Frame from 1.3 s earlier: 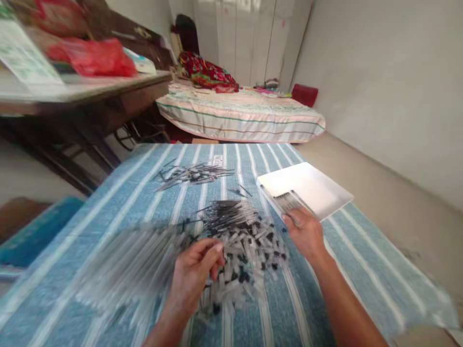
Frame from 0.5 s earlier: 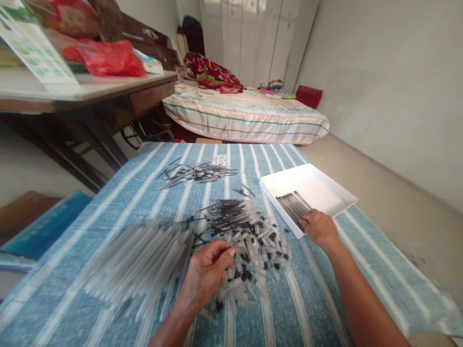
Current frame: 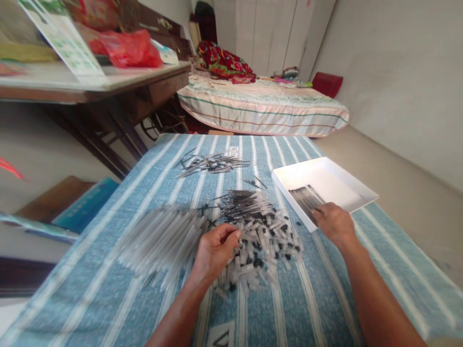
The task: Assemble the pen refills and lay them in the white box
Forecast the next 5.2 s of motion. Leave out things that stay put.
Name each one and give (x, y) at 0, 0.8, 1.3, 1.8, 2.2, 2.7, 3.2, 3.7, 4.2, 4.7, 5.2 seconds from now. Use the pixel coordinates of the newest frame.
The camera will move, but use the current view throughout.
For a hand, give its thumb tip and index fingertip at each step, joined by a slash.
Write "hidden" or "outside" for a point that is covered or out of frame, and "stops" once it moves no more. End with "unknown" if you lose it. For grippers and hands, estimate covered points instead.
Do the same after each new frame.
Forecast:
translucent pen barrel: hidden hidden hidden hidden (220, 235) (225, 240) (226, 243) (226, 242) (219, 237) (228, 233) (233, 233)
left hand: (240, 234)/(239, 238) (207, 228)/(210, 227) (207, 234)/(206, 233) (215, 240)/(216, 240) (225, 233)/(225, 235) (234, 236)/(236, 234) (235, 238)/(237, 237) (237, 240)/(239, 242) (234, 237)/(235, 237) (235, 236)/(234, 234) (238, 239)/(238, 236)
right hand: (315, 210)/(316, 215) (255, 227)/(253, 227) (250, 223)/(248, 222) (254, 222)/(249, 223) (257, 224)/(252, 226) (260, 218)/(253, 221) (259, 218)/(255, 221) (247, 226)/(253, 230) (236, 242)/(232, 239) (260, 247)/(262, 253) (258, 250)/(259, 254)

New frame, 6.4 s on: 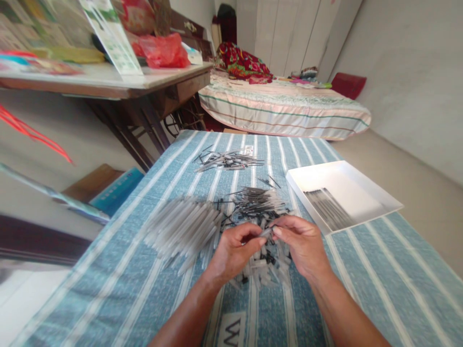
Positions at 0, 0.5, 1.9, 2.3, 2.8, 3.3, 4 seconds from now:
left hand: (265, 240)/(265, 242) (265, 245)/(264, 248) (263, 248)/(263, 251) (262, 248)/(261, 252) (261, 247)/(260, 251) (259, 243)/(261, 247) (254, 237)/(256, 237)
right hand: (275, 232)/(277, 228) (273, 235)/(274, 233) (270, 237)/(279, 250) (269, 240)/(277, 249) (270, 237)/(283, 251) (267, 233)/(277, 248) (288, 220)/(294, 235)

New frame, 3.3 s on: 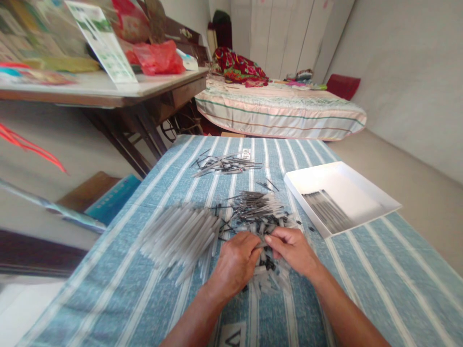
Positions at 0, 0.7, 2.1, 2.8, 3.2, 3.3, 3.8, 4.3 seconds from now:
translucent pen barrel: (260, 243) (255, 239) (264, 237) (233, 236) (234, 236) (234, 236) (239, 235) (242, 236)
left hand: (258, 250)/(260, 254) (253, 243)/(255, 244) (257, 246)/(259, 245) (230, 224)/(224, 220) (228, 224)/(222, 221) (229, 224)/(222, 221) (235, 225)/(230, 225) (238, 226)/(237, 232)
right hand: (266, 239)/(277, 254) (287, 224)/(293, 240) (277, 241)/(280, 246) (256, 266)/(260, 271) (256, 264)/(261, 268) (256, 263)/(260, 268) (257, 254)/(260, 259) (260, 253)/(260, 257)

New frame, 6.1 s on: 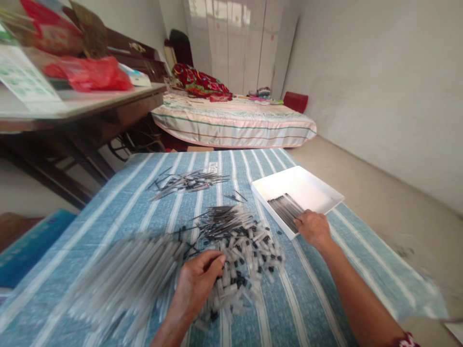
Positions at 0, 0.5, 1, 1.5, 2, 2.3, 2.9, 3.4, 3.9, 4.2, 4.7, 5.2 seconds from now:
translucent pen barrel: hidden hidden hidden hidden hidden hidden (203, 265) (212, 282) (214, 281) (222, 279) (215, 263) (218, 263)
thin black pen refill: hidden hidden hidden hidden hidden (248, 252) (243, 249) (242, 260) (242, 263) (236, 270) hidden hidden
left hand: (224, 257)/(226, 264) (218, 257)/(220, 261) (211, 257)/(215, 258) (193, 255)/(197, 255) (191, 273)/(190, 279) (189, 284)/(192, 289) (209, 268)/(210, 273) (219, 287)/(222, 293) (223, 288)/(223, 297) (232, 284)/(233, 290) (219, 265)/(219, 264) (223, 267)/(222, 265)
right hand: (296, 219)/(299, 226) (297, 221)/(300, 226) (292, 219)/(293, 223) (228, 266)/(230, 266) (236, 259)/(231, 263) (242, 252)/(238, 256) (259, 245)/(259, 252) (262, 247)/(261, 251) (261, 247)/(262, 252) (239, 272)/(240, 277) (239, 262)/(239, 271) (240, 268)/(242, 275)

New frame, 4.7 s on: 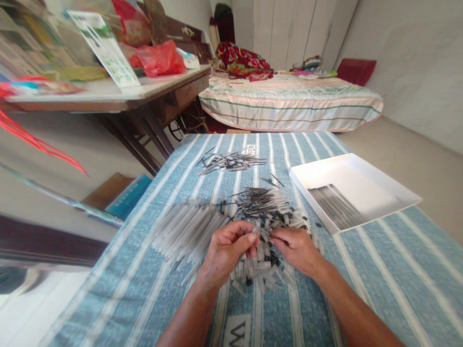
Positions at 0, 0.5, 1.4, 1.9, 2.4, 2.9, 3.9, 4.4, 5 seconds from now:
translucent pen barrel: (252, 233) (255, 234) (263, 243) (264, 244) (264, 247) (265, 250) stops
left hand: (256, 236)/(255, 236) (259, 239)/(258, 237) (269, 248)/(268, 250) (269, 250)/(268, 251) (268, 254)/(268, 257) (267, 257)/(266, 262) stops
right hand: (273, 238)/(271, 246) (272, 243)/(273, 250) (275, 242)/(275, 238) (273, 244)/(274, 240) (271, 248)/(272, 244) (273, 251)/(271, 253) (269, 252)/(278, 263) stops

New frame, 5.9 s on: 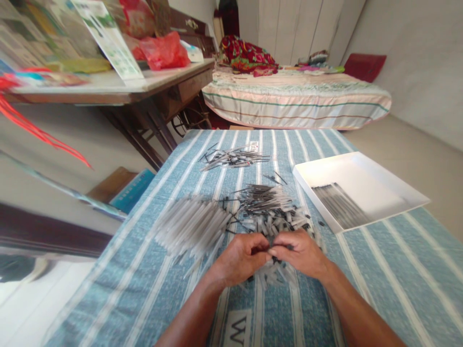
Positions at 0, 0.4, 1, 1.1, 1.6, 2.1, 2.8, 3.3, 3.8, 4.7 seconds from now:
translucent pen barrel: (265, 250) (268, 247) (266, 242) (267, 242) (262, 239) (256, 229) (242, 216) (247, 227) (253, 231) (251, 228)
left hand: (270, 256)/(268, 261) (269, 255)/(268, 259) (266, 251)/(268, 255) (266, 250)/(268, 254) (263, 244)/(262, 248) (260, 235)/(257, 236) (252, 225)/(248, 228) (246, 220)/(243, 222) stops
right hand: (270, 251)/(279, 258) (273, 243)/(282, 257) (278, 236)/(288, 252) (278, 236)/(288, 252) (294, 219)/(298, 234) (289, 232)/(294, 239) (287, 244)/(290, 243) (288, 244)/(288, 250) (281, 252)/(284, 258) (275, 242)/(275, 244)

